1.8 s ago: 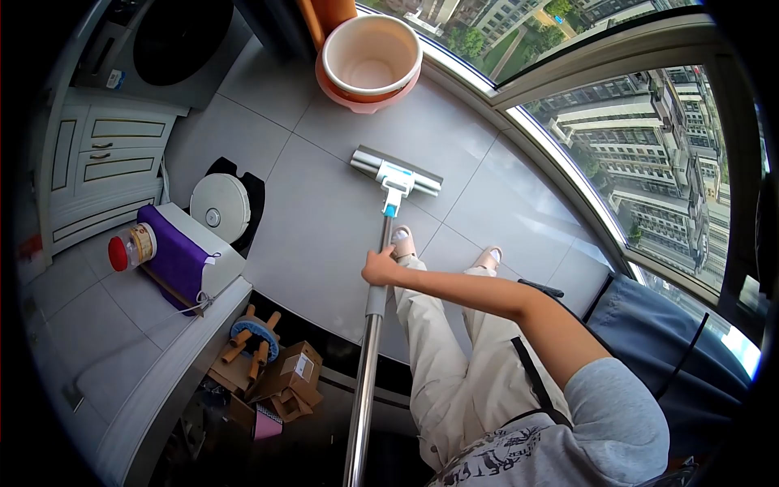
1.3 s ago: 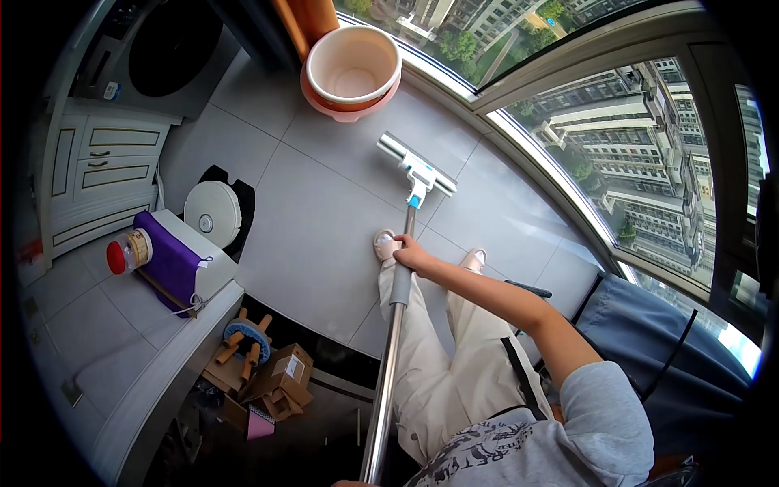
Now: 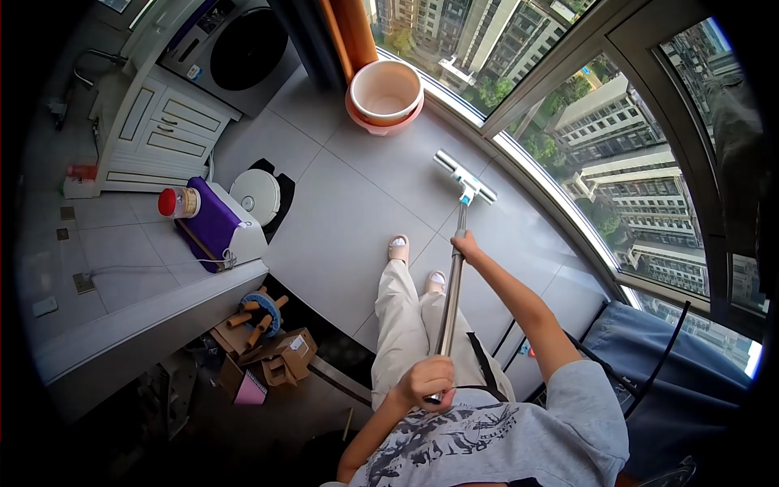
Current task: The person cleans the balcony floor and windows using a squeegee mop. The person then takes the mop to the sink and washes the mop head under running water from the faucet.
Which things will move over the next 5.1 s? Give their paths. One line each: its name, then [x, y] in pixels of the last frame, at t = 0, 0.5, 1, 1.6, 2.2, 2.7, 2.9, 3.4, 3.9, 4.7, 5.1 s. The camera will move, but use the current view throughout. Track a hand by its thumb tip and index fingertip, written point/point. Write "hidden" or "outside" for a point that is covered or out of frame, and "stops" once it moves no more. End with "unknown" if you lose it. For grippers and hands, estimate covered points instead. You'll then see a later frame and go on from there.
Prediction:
squeegee mop with steel handle: [460, 237] [448, 246] [342, 339] [419, 314] [327, 350] [363, 379] [458, 387] [472, 369] [488, 356] [459, 335] [431, 343]
black clothes rack with hangers: [596, 359] [596, 359] [596, 359] [596, 359] [596, 359] [596, 359] [610, 372] [605, 365] [623, 342] [609, 263] [581, 233]
left hand: [451, 384]/[444, 388] [435, 356]/[428, 357] [334, 445]/[325, 447] [402, 412]/[394, 410] [289, 418]/[283, 417] [388, 372]/[373, 378] [430, 367]/[411, 378] [430, 371]/[415, 376] [476, 320]/[460, 333] [403, 331]/[396, 338] [344, 392]/[341, 395]
right hand: [451, 239]/[459, 234] [443, 259]/[455, 250] [350, 334]/[354, 334] [427, 318]/[425, 321] [316, 337]/[320, 348] [551, 348]/[550, 336] [622, 404]/[633, 409] [605, 426]/[610, 423] [623, 416]/[636, 409] [656, 284]/[669, 265] [635, 211]/[639, 185]

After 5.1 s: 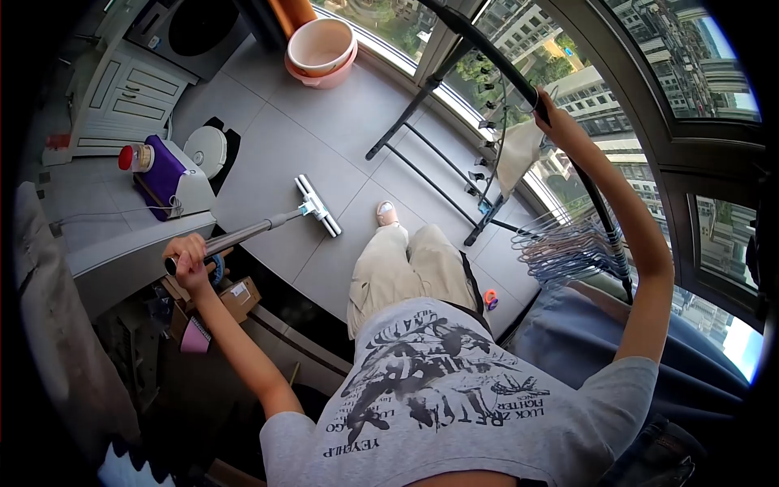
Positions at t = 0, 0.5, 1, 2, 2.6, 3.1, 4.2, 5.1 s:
squeegee mop with steel handle: [270, 224] [275, 225] [301, 201] [264, 236] [281, 203] [278, 246] [298, 215] [293, 271]
black clothes rack with hangers: [487, 152] [472, 114] [453, 103] [456, 99] [433, 134] stops
small blue star-shaped toy: [484, 207] [484, 207] [484, 207] [484, 207] [484, 207] [458, 176] hidden hidden
left hand: [184, 253]/[186, 261] [198, 294]/[201, 302] [274, 251]/[272, 261] [194, 290]/[199, 295] [188, 306]/[200, 310] [207, 338]/[213, 344] [379, 238]/[376, 239] [288, 399]/[283, 390]
right hand: [537, 116]/[537, 87] [489, 29]/[487, 8] [472, 20]/outside [530, 93]/[538, 90] [403, 175]/[402, 163] [457, 186]/[460, 186] [452, 241]/[455, 238] [301, 275]/[305, 276]

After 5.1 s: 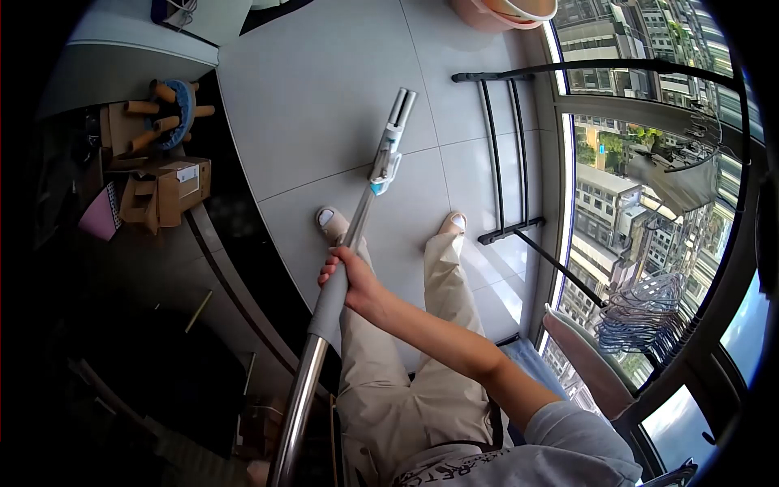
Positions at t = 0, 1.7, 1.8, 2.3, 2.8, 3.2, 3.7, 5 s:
squeegee mop with steel handle: [344, 258] [381, 273] [452, 263] [507, 250] [542, 241] [382, 256] [183, 288] hidden
right hand: [330, 250]/[336, 257] [374, 252]/[374, 256] [411, 239]/[411, 242] [441, 215]/[438, 218] [493, 210]/[491, 210] [356, 226]/[368, 227] [235, 236]/[242, 238] unknown

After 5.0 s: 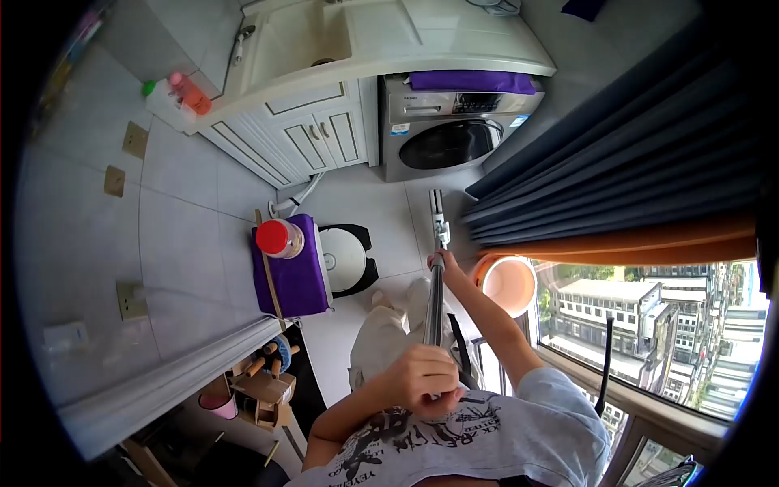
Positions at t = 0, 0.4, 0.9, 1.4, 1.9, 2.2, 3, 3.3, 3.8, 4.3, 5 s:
squeegee mop with steel handle: [438, 268] [475, 173] [451, 156] [398, 186] [408, 207] [376, 244] [447, 272] [458, 255] [423, 303] [463, 243] [453, 294]
left hand: [455, 382]/[442, 387] [486, 169]/[474, 176] [429, 130]/[424, 139] [363, 183]/[361, 195] [363, 224]/[362, 230] [318, 301]/[321, 308] [482, 396]/[481, 391] [504, 337]/[500, 342] [459, 412]/[449, 419] [526, 325]/[519, 328] [531, 338]/[527, 340]
right hand: [437, 250]/[435, 254] [472, 187]/[470, 191] [460, 178]/[459, 181] [408, 216]/[408, 220] [424, 213]/[423, 217] [394, 257]/[397, 258] [444, 275]/[452, 255] [454, 250]/[461, 233] [415, 305]/[415, 306] [460, 234]/[461, 233] [443, 296]/[441, 295]

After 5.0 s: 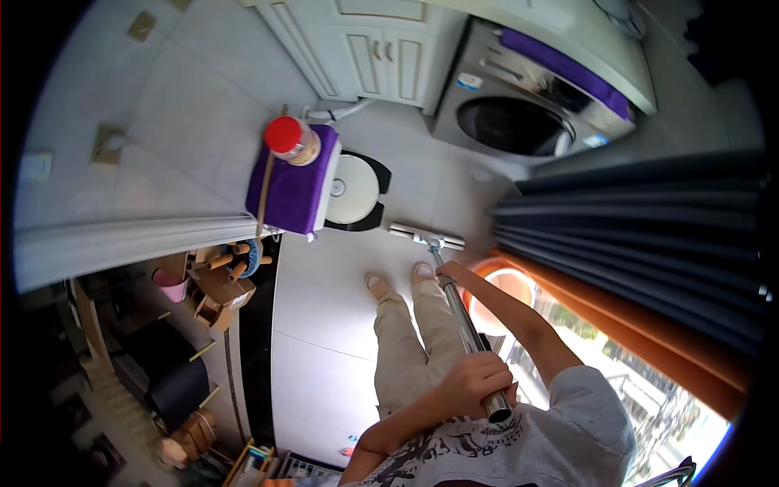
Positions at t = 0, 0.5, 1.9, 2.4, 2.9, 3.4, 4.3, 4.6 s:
squeegee mop with steel handle: [444, 280] [418, 214] [364, 283] [316, 375] [360, 349] [392, 332] [283, 386] [337, 358]
left hand: [508, 384]/[502, 384] [459, 337]/[448, 344] [339, 392]/[335, 393] [279, 473]/[273, 473] [311, 470]/[311, 465] [364, 443]/[357, 438] [231, 476]/[232, 471] [285, 452]/[281, 450]
right hand: [433, 275]/[432, 274] [420, 203]/[420, 201] [385, 259]/[394, 249] [339, 359]/[347, 352] [386, 324]/[390, 318] [405, 312]/[417, 306] [310, 355]/[311, 355] [367, 323]/[370, 323]

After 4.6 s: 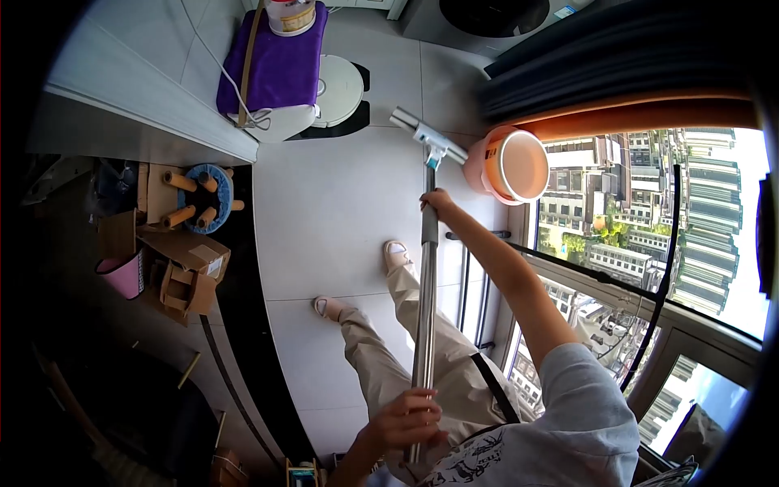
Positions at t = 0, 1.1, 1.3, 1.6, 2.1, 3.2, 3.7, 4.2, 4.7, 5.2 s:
squeegee mop with steel handle: [430, 222] [460, 203] [466, 214] [475, 230] [423, 266] [254, 375] [268, 344] [286, 421] [255, 329] [238, 313]
left hand: [443, 424]/[433, 426] [579, 402]/[563, 403] unknown
right hand: [420, 197]/[423, 197] [422, 207]/[417, 213] unknown

